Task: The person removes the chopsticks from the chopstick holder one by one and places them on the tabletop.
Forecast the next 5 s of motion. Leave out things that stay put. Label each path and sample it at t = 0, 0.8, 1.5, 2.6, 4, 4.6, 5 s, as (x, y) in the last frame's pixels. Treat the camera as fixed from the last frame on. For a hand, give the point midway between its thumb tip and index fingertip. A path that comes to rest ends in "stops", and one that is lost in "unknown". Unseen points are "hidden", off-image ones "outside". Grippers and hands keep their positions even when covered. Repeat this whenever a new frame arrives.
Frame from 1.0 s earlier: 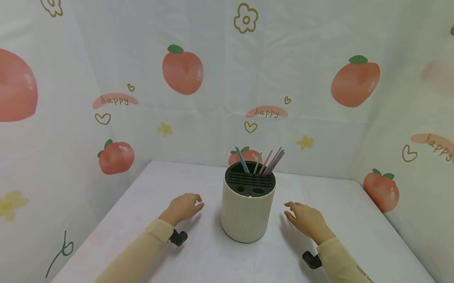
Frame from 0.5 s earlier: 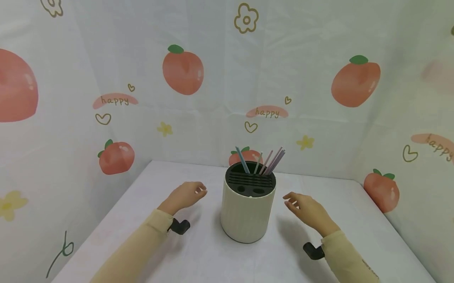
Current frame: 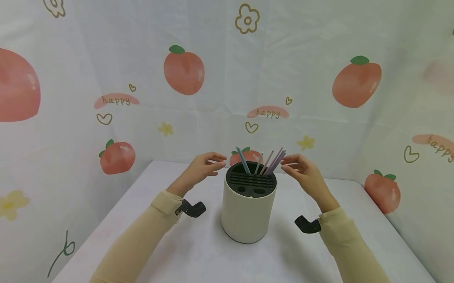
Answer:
purple chopstick: (277, 163) (276, 163) (277, 164) (322, 118) (280, 232) stops
left hand: (223, 163) (229, 175) stops
right hand: (282, 165) (278, 163) (277, 163) (343, 89) (277, 205) stops

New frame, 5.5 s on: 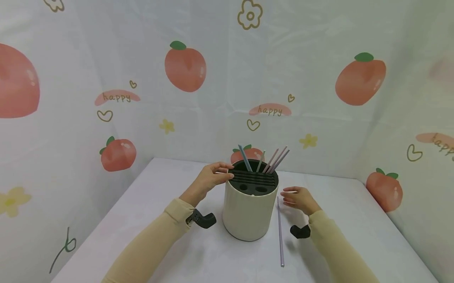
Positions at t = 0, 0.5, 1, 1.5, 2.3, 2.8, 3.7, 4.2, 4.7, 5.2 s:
pale green chopstick: (281, 161) (281, 161) (281, 161) (281, 161) (282, 156) (314, 122) (300, 224) (295, 232) stops
right hand: (281, 194) (293, 158) (280, 165) (280, 165) (283, 156) (332, 99) (297, 195) (291, 208) (289, 210) (289, 211)

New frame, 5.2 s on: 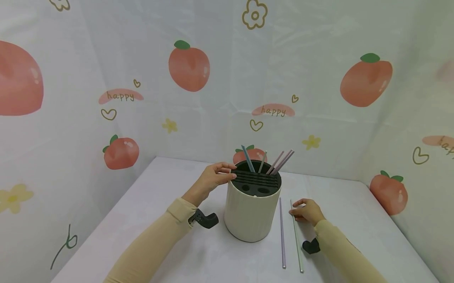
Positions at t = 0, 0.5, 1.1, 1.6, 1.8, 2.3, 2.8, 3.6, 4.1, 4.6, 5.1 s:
purple chopstick: (282, 162) (282, 162) (282, 162) (283, 162) (283, 162) (287, 153) (341, 129) (298, 222) (291, 233) stops
right hand: (291, 213) (295, 203) (300, 161) (283, 168) (282, 168) (291, 150) (359, 111) (296, 194) (288, 208) stops

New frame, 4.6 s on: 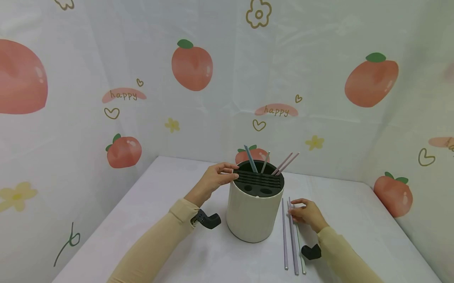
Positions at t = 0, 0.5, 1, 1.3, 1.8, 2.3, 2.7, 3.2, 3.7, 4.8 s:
pink chopstick: (282, 164) (282, 164) (282, 164) (282, 164) (282, 164) (282, 164) (282, 164) (284, 164) (311, 136) (311, 233)
right hand: (289, 210) (288, 211) (288, 213) (288, 213) (290, 203) (300, 162) (289, 167) (286, 166) (327, 117) (306, 206)

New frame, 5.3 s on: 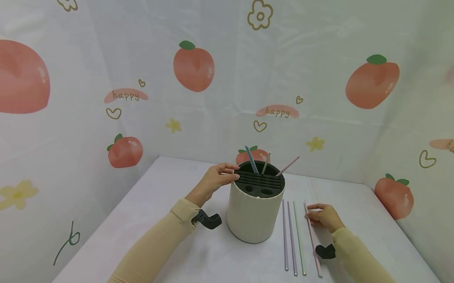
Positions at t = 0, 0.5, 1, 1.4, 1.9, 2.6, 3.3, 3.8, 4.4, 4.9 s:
pink chopstick: (288, 166) (288, 166) (288, 166) (288, 166) (288, 166) (288, 167) (307, 137) (331, 176) (322, 237) (322, 242)
right hand: (307, 215) (306, 216) (306, 215) (308, 187) (293, 168) (286, 172) (317, 121) (336, 147) (318, 212) (315, 218)

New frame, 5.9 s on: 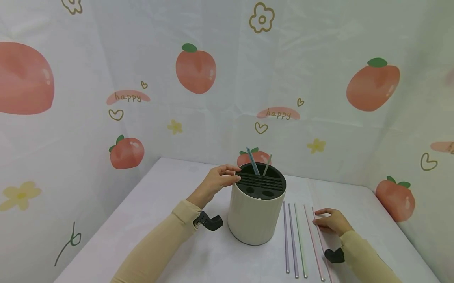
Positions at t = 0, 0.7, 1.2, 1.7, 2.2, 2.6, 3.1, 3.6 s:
pale green chopstick: (267, 165) (267, 165) (267, 165) (267, 165) (268, 165) (278, 146) (329, 137) (313, 209)
right hand: (315, 221) (306, 164) (274, 160) (266, 168) (266, 170) (280, 142) (341, 114) (310, 184)

